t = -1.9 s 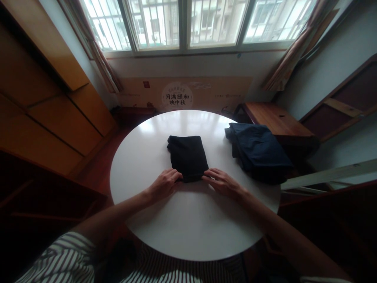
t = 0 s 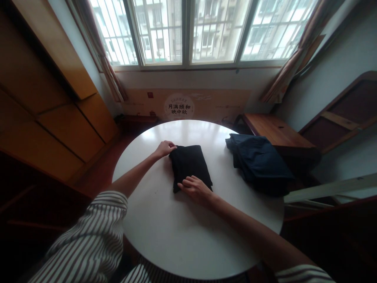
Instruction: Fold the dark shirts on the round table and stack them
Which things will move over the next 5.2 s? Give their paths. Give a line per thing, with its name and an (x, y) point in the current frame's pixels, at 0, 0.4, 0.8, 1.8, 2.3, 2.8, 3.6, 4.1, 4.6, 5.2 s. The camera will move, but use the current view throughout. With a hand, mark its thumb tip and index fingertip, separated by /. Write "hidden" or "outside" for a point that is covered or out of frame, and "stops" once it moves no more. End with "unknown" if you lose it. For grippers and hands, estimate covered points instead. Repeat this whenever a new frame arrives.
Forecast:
black folded shirt: (191, 167) (190, 167) (190, 166) (189, 167) (188, 168) (188, 167) (189, 167) (189, 168) (188, 168) (226, 154)
left hand: (180, 145)/(179, 142) (174, 189)/(170, 190) (174, 189)/(172, 186) (183, 194)/(180, 188) (185, 170)/(187, 170) (177, 146)/(178, 144) (185, 148)/(188, 145) (175, 153)/(177, 149) (183, 160)/(179, 158) (219, 155)/(221, 156)
right hand: (181, 188)/(179, 187) (178, 193)/(178, 187) (179, 190)/(178, 189) (204, 189)/(200, 179) (203, 185)/(201, 184) (202, 186)/(192, 178) (178, 198)/(172, 181) (206, 168)/(203, 166) (190, 150)/(192, 150) (239, 133)/(237, 125)

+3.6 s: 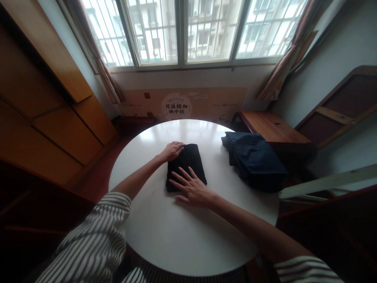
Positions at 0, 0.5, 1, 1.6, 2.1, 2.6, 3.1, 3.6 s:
black folded shirt: (186, 167) (186, 167) (185, 168) (220, 153) (260, 157) (258, 158) (259, 159) (254, 159)
left hand: (182, 148)/(185, 145) (172, 153)/(173, 149) (179, 160)/(175, 158) (213, 154)/(216, 155) (253, 155)/(250, 158) (246, 159)/(245, 173) (240, 161)/(236, 172) (264, 187)/(268, 172)
right hand: (175, 198)/(169, 182) (201, 167)/(199, 165) (186, 150)/(189, 150) (232, 132)/(231, 123) (250, 133)/(255, 128) (239, 124)/(238, 125) (246, 123)/(244, 127) (226, 136)/(225, 131)

